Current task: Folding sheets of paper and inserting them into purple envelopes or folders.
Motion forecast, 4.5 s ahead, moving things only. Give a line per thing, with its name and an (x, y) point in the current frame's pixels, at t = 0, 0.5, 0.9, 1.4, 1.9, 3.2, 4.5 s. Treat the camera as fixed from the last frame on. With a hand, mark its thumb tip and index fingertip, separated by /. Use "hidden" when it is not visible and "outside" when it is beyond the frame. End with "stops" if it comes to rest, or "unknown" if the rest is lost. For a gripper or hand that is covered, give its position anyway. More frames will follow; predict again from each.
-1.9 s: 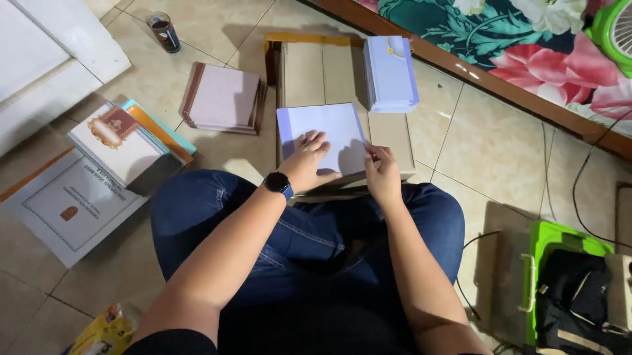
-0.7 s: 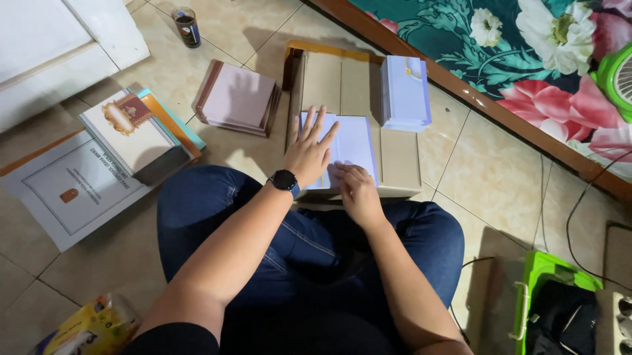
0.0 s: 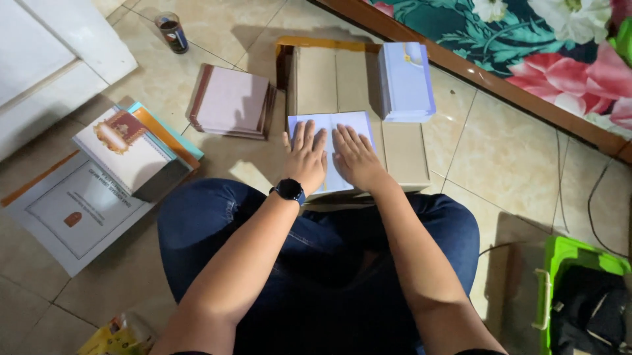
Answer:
lavender printed paper sheet: (312, 155) (317, 162) (307, 171) (310, 167) (415, 76) (413, 91) (405, 81)
lavender printed paper sheet: (348, 148) (348, 148) (348, 148) (348, 148) (348, 148) (348, 148) (324, 157)
left hand: (324, 152)/(324, 129) (336, 176)/(344, 148) (321, 171)/(295, 132) (296, 158)/(298, 154) (395, 96)/(388, 80) (411, 127)/(401, 97) (336, 179)/(329, 143)
right hand: (338, 156)/(336, 130) (369, 179)/(378, 146) (366, 182)/(375, 147) (376, 164)/(374, 148) (435, 111)/(452, 92) (430, 113)/(444, 91) (367, 166)/(365, 152)

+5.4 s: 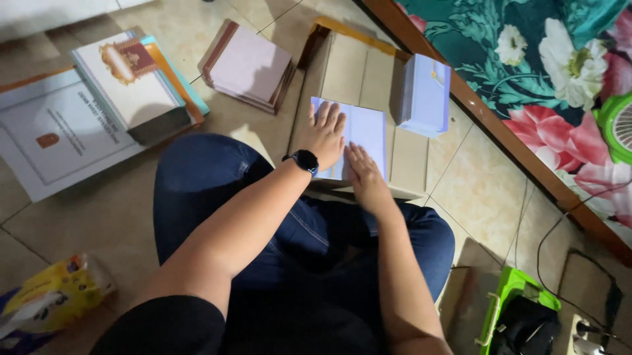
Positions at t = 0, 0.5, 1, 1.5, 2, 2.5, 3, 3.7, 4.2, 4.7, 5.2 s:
lavender printed paper sheet: (328, 139) (328, 143) (327, 143) (330, 145) (321, 163) (316, 161) (406, 138) (454, 102) (453, 103) (439, 100) (439, 100)
left hand: (343, 139)/(343, 116) (340, 136)/(340, 114) (339, 137)/(338, 113) (341, 142)/(345, 119) (334, 183)/(338, 150) (298, 145)/(298, 131) (379, 149)/(378, 146) (430, 145)/(432, 104) (431, 143)/(433, 109) (421, 143)/(424, 113) (353, 188)/(357, 164)
right hand: (352, 171)/(347, 148) (351, 140)/(347, 117) (350, 136)/(346, 111) (352, 177)/(365, 148) (390, 175)/(399, 154) (382, 179)/(396, 153) (401, 179)/(418, 162) (463, 134)/(473, 119) (459, 130)/(474, 120) (473, 136)/(494, 123) (394, 177)/(395, 171)

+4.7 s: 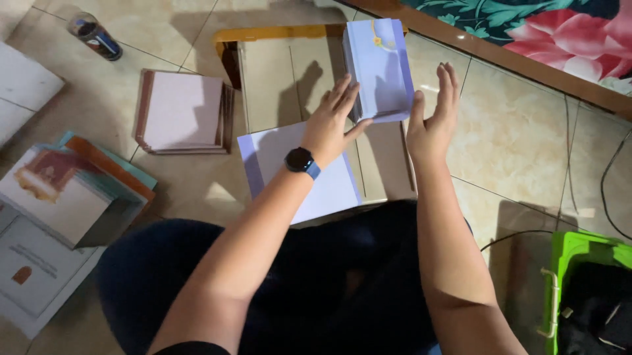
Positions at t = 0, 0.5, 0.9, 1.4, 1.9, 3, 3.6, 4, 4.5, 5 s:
lavender printed paper sheet: (299, 175) (299, 175) (299, 175) (288, 177) (276, 179) (254, 179) (258, 176) (261, 178) (267, 178) (277, 188)
left hand: (369, 120)/(357, 85) (309, 203)/(302, 177) (308, 202)/(295, 188) (315, 191)/(303, 168) (305, 191)/(294, 179) (279, 154)/(266, 127) (277, 154)/(263, 127) (275, 155)/(261, 128) (289, 170)/(291, 143) (279, 207)/(309, 161)
right hand: (420, 94)/(438, 69) (352, 171)/(352, 163) (341, 181)/(348, 166) (349, 184)/(347, 165) (324, 193)/(302, 179) (288, 162)/(283, 132) (279, 153)/(278, 122) (277, 144)/(277, 113) (294, 190)/(303, 149) (382, 153)/(349, 142)

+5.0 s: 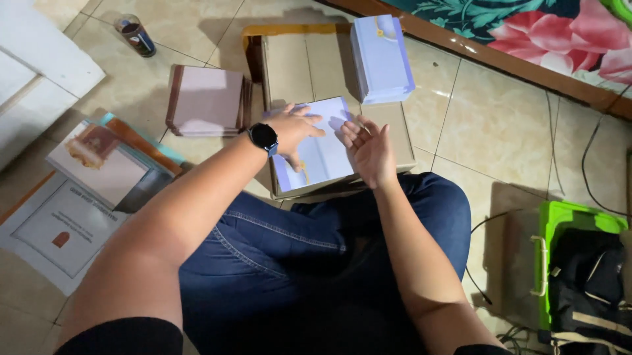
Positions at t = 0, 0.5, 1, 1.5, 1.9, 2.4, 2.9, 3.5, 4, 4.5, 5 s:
lavender printed paper sheet: (299, 150) (295, 151) (293, 146) (292, 145) (291, 133) (300, 87) (381, 43) (392, 48) stops
left hand: (297, 175)/(326, 136) (304, 161)/(289, 107) (289, 142)/(274, 103) (289, 142)/(271, 111) (275, 111)/(267, 117) (288, 115)/(279, 105) (359, 85)/(352, 54) (390, 96)/(371, 62) (387, 98)/(374, 65) (389, 97)/(376, 65) (393, 44)/(365, 26)
right hand: (393, 125)/(362, 115) (392, 123)/(359, 121) (390, 122)/(359, 120) (389, 122)/(360, 119) (385, 122)/(360, 119) (332, 147)/(337, 123) (406, 79)/(421, 56) (414, 77)/(422, 60) (408, 77)/(417, 60) (398, 100)/(421, 62) (440, 34)/(416, 33)

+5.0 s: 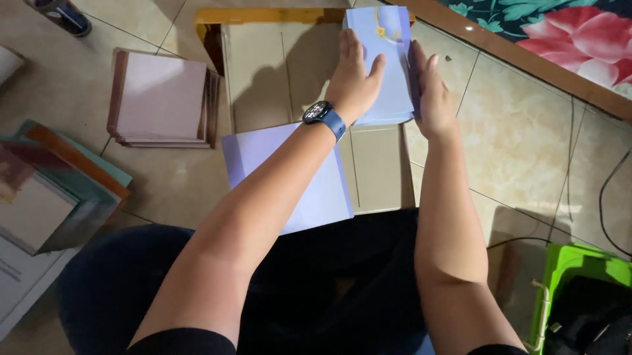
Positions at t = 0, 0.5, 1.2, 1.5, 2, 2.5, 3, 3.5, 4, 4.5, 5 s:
lavender printed paper sheet: (381, 62) (366, 63) stops
lavender printed paper sheet: (289, 177) (289, 177) (289, 177) (286, 167) (286, 170) (278, 175) (271, 178) (271, 178) (273, 175) (276, 171) (249, 176)
left hand: (381, 58)/(349, 31) (340, 119)/(348, 85) (293, 177)/(286, 144) (294, 179)/(282, 146) (295, 182)/(284, 147) (301, 169)/(291, 156) (304, 165)/(295, 157) (302, 164)/(294, 158) (299, 160)/(293, 155) (301, 161)/(296, 155) (263, 154)/(238, 107)
right hand: (437, 59)/(409, 47) (456, 81)/(458, 54) (314, 182)/(339, 160) (334, 177)/(344, 154) (319, 188)/(342, 157) (310, 199)/(313, 168) (305, 199)/(296, 176) (307, 199)/(296, 177) (321, 194)/(307, 169) (318, 188)/(310, 166) (273, 204)/(268, 178)

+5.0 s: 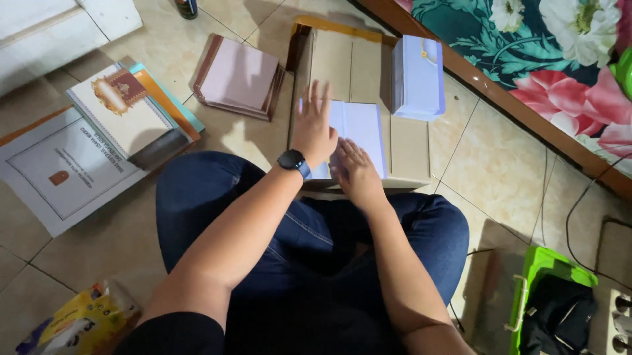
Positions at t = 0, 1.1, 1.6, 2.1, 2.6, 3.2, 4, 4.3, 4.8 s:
lavender printed paper sheet: (320, 139) (322, 138) (324, 138) (330, 149) (328, 147) (315, 146) (311, 157) (313, 164) (380, 101)
left hand: (330, 128)/(330, 82) (334, 128)/(332, 104) (335, 126)/(333, 103) (339, 145)/(362, 144) (330, 180)/(351, 134) (335, 174)/(335, 120) (320, 155)/(298, 123) (304, 139)/(308, 139) (351, 113)/(349, 113)
right hand: (332, 167)/(335, 145) (340, 143)/(339, 116) (342, 162)/(351, 134) (380, 152)/(388, 131) (365, 158)/(376, 136) (361, 159)/(374, 136) (363, 163)/(375, 142) (365, 164)/(376, 144) (398, 152)/(399, 133)

